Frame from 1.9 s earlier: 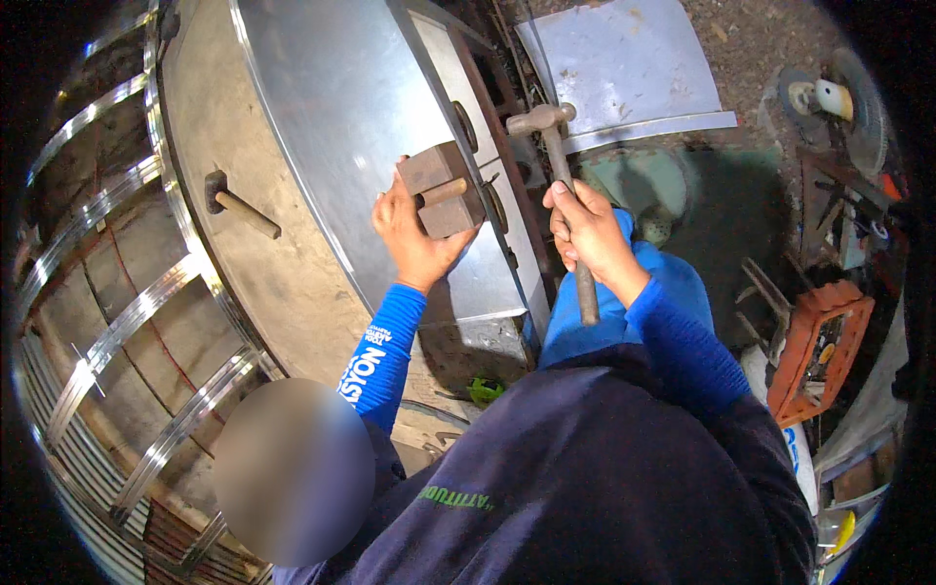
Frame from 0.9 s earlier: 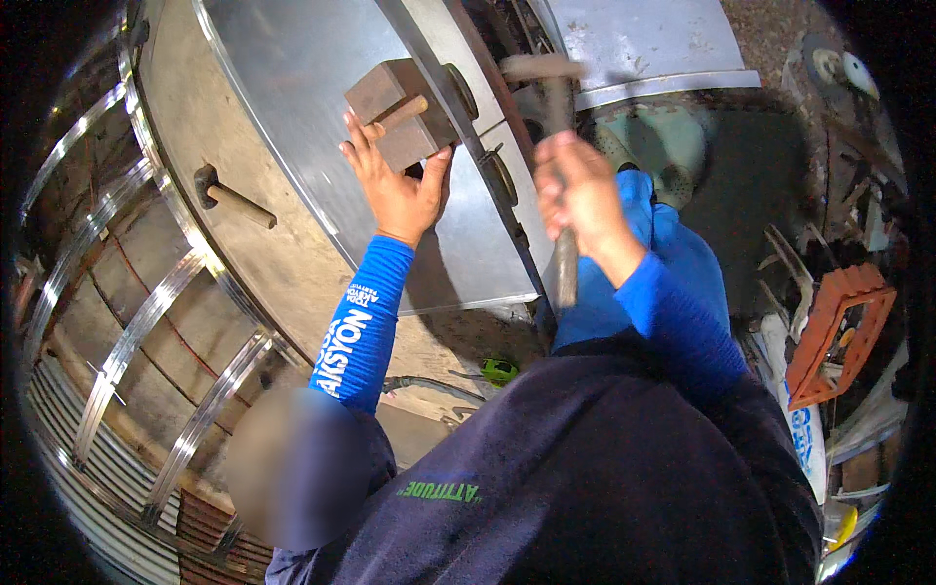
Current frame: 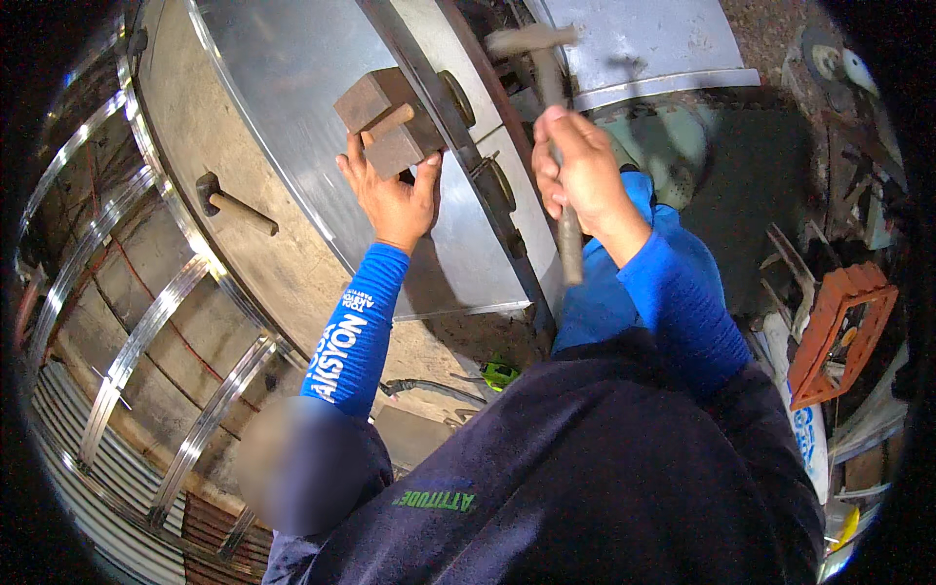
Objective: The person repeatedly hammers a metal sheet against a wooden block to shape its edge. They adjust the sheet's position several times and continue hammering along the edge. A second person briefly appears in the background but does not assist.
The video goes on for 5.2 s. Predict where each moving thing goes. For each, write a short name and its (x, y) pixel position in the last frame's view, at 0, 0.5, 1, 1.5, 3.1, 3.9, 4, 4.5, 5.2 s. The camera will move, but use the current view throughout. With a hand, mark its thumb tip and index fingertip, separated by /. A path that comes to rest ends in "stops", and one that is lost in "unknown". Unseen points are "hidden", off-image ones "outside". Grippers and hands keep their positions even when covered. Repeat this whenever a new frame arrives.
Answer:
ball-peen hammer: (554, 111) (489, 128) (578, 85) (510, 116) (584, 74) (527, 57) (463, 97) (498, 49) (591, 47)
brown grooved block with handle: (388, 123) (384, 120) (380, 122) (387, 121) (378, 116) (375, 106) (369, 107) (365, 105) (354, 83)
left hand: (439, 155)/(408, 130) (433, 154)/(398, 129) (434, 160)/(377, 116) (439, 158)/(388, 115) (427, 153)/(359, 119) (422, 137)/(377, 106) (430, 142)/(371, 107) (425, 140)/(367, 106) (404, 112)/(333, 93)
right hand: (545, 113)/(533, 143) (485, 134)/(489, 167) (578, 84)/(558, 110) (505, 114)/(501, 151) (585, 72)/(562, 94) (510, 59)/(500, 94) (452, 102)/(463, 138) (485, 50)/(486, 90) (586, 33)/(574, 49)

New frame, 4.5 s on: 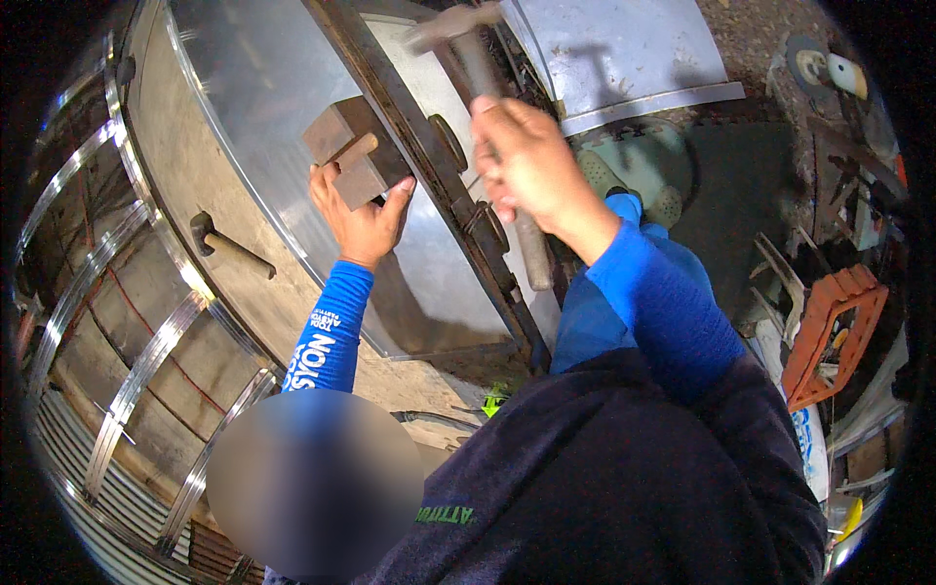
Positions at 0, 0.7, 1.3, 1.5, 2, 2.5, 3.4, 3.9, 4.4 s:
ball-peen hammer: (490, 102) (581, 93) (453, 135) (522, 75) (426, 118) (511, 77) (643, 124) (513, 105) (454, 74)
brown grooved block with handle: (357, 152) (345, 131) (345, 133) (347, 130) (339, 132) (344, 125) (330, 89) (332, 100) (332, 103)
left hand: (417, 187)/(358, 152) (396, 161)/(324, 142) (392, 165)/(334, 138) (394, 167)/(355, 142) (386, 160)/(359, 141) (389, 157)/(361, 140) (367, 121)/(312, 100) (378, 128)/(329, 98) (380, 133)/(327, 107)
right hand: (477, 105)/(478, 145) (576, 78)/(565, 95) (439, 144)/(449, 168) (508, 67)/(506, 104) (411, 121)/(431, 144) (500, 77)/(510, 105) (643, 107)/(630, 137) (511, 101)/(495, 128) (446, 74)/(451, 96)

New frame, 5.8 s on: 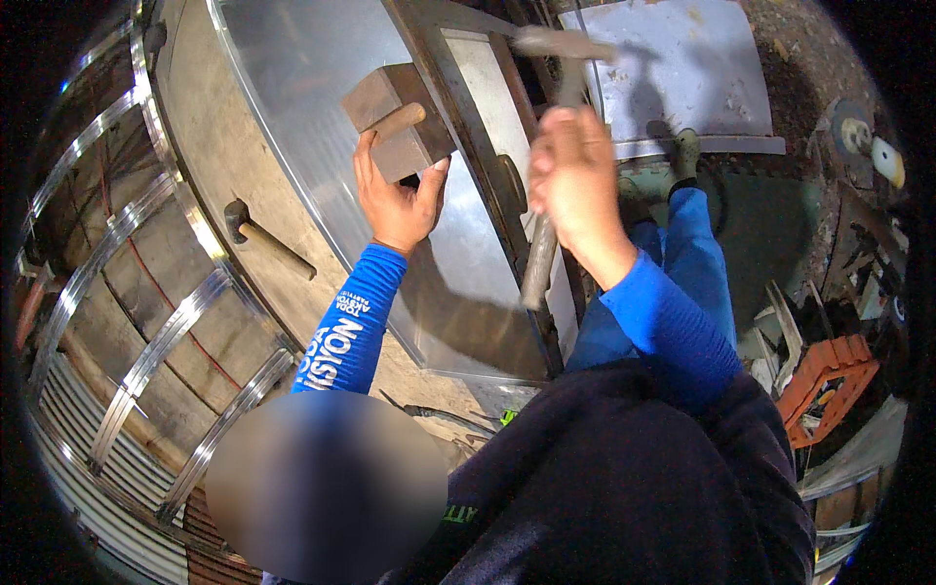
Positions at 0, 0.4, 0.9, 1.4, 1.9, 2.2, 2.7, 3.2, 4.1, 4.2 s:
ball-peen hammer: (565, 117) (501, 133) (546, 114) (653, 157) (608, 110) (569, 96) (515, 96) (574, 60) (499, 45) (548, 37)
brown grooved block with handle: (398, 121) (397, 123) (394, 122) (376, 93) (384, 89) (383, 92) (380, 92) (379, 86) stops
left hand: (443, 161)/(391, 129) (442, 160)/(407, 127) (441, 162)/(389, 129) (415, 126)/(362, 93) (436, 124)/(384, 86) (430, 128)/(378, 97) (429, 124)/(381, 92) (433, 122)/(388, 89) stops
right hand: (530, 121)/(530, 146) (486, 130)/(489, 149) (531, 104)/(535, 133) (643, 145)/(640, 164) (601, 99)/(591, 123) (553, 82)/(542, 104) (502, 92)/(512, 124) (564, 41)/(557, 66) (479, 37)/(489, 70) (529, 16)/(526, 41)

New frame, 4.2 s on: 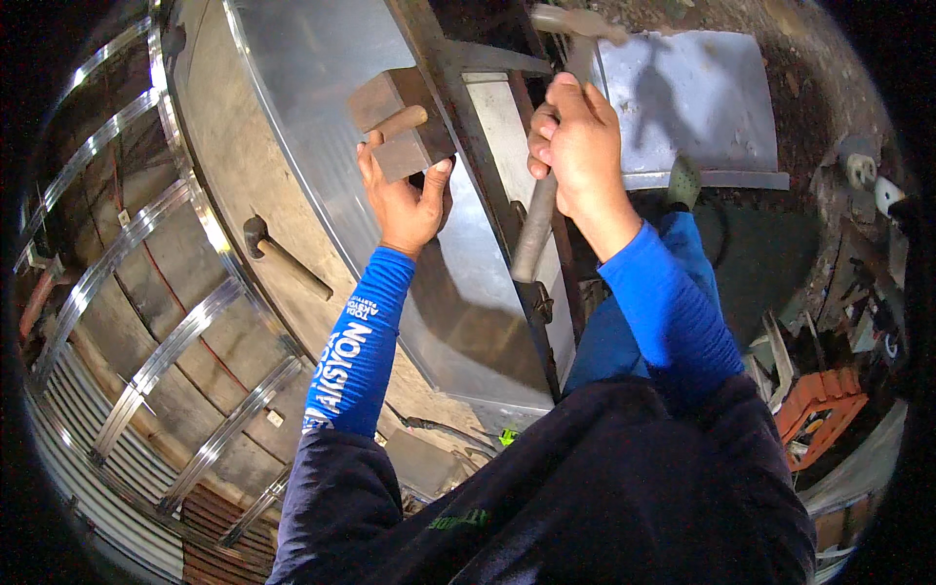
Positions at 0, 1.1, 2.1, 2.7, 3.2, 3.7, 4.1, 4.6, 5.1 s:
ball-peen hammer: (567, 99) (650, 239) (587, 319) (646, 223) (643, 203) (586, 198) (613, 187) (529, 189) (607, 157)
brown grooved block with handle: (401, 123) (383, 106) (458, 212) (431, 134) (425, 135) (430, 146) (426, 147) (413, 144) (408, 144)
left hand: (454, 163)/(416, 131) (432, 144)/(364, 111) (488, 243)/(435, 196) (466, 180)/(439, 157) (464, 178)/(416, 121) (468, 188)/(433, 134) (461, 190)/(431, 137) (455, 194)/(423, 140) (448, 190)/(413, 139)
right hand: (551, 76)/(546, 103) (630, 231)/(638, 246) (554, 332)/(568, 339) (633, 222)/(627, 217) (644, 192)/(626, 175) (579, 189)/(568, 198) (609, 170)/(598, 183) (516, 191)/(527, 195) (594, 139)/(585, 153)

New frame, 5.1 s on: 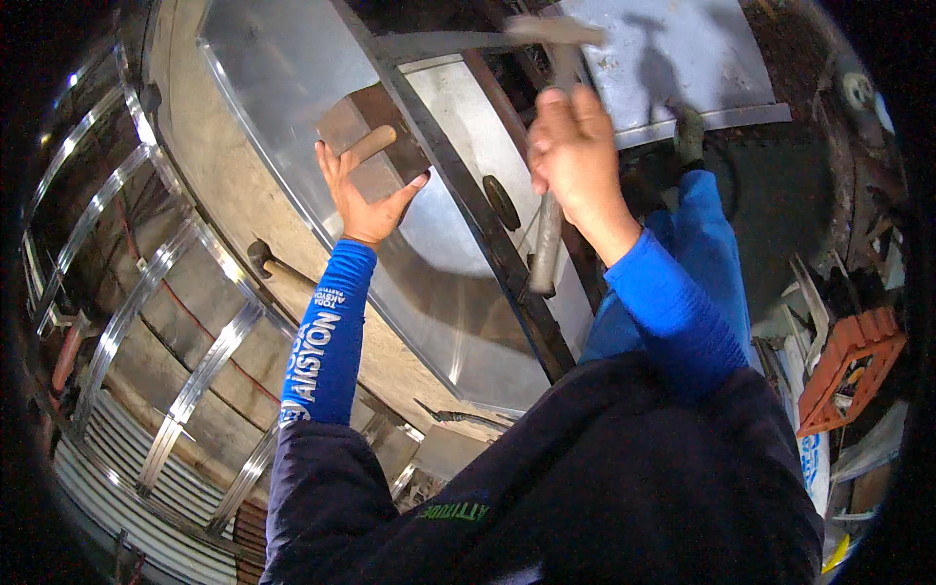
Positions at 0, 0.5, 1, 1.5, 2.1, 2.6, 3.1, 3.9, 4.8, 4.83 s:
ball-peen hammer: (563, 110) (469, 131) (502, 104) (579, 98) (476, 163) (652, 101) (609, 103) (487, 128) (510, 93) (473, 112)
brown grooved block with handle: (371, 143) (373, 140) (368, 140) (363, 136) (320, 69) (335, 77) (357, 91) stops
left hand: (421, 179)/(376, 137) (427, 178)/(380, 133) (420, 169)/(376, 135) (419, 174)/(373, 128) (365, 99)/(309, 100) (378, 113)/(339, 84) (405, 125)/(354, 98) (411, 123)/(365, 92) (404, 130)/(360, 102) (404, 130)/(361, 101)
right hand: (544, 94)/(539, 111) (455, 134)/(471, 142) (480, 92)/(492, 114) (552, 82)/(556, 98) (433, 194)/(465, 172) (639, 83)/(626, 92) (597, 93)/(583, 107) (474, 135)/(488, 149) (486, 88)/(495, 113) (475, 93)/(487, 117)

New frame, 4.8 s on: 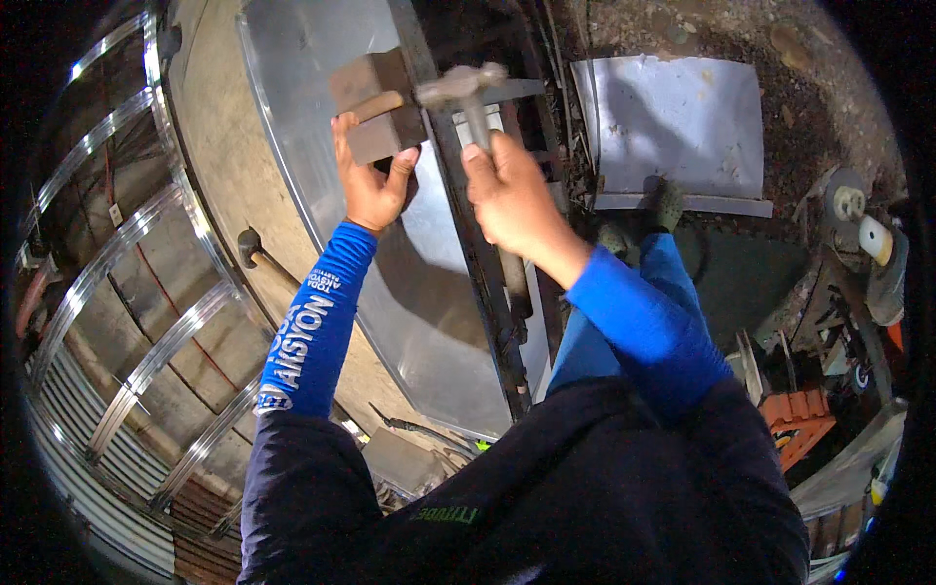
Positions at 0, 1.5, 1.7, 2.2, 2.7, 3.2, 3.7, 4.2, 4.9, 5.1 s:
ball-peen hammer: (484, 151) (470, 101) (548, 76) (572, 155) (596, 92) (568, 79) (556, 77) (567, 83) (551, 74) (496, 75)
brown grooved block with handle: (377, 105) (373, 107) (376, 105) (370, 102) (378, 75) (370, 55) (359, 64) (353, 56) (349, 54) (345, 57)
left hand: (415, 150)/(379, 113) (416, 146)/(378, 112) (415, 148)/(377, 115) (408, 143)/(369, 109) (411, 118)/(358, 97) (409, 101)/(351, 62) (397, 106)/(353, 72) (394, 96)/(364, 66) (387, 92)/(354, 65) (385, 93)/(356, 66)
right hand: (490, 134)/(495, 157) (457, 90)/(468, 115) (506, 53)/(506, 82) (549, 142)/(559, 154) (567, 85)/(575, 93) (578, 60)/(554, 86) (560, 62)/(538, 90) (561, 67)/(537, 88) (520, 67)/(505, 93) (491, 65)/(485, 103)

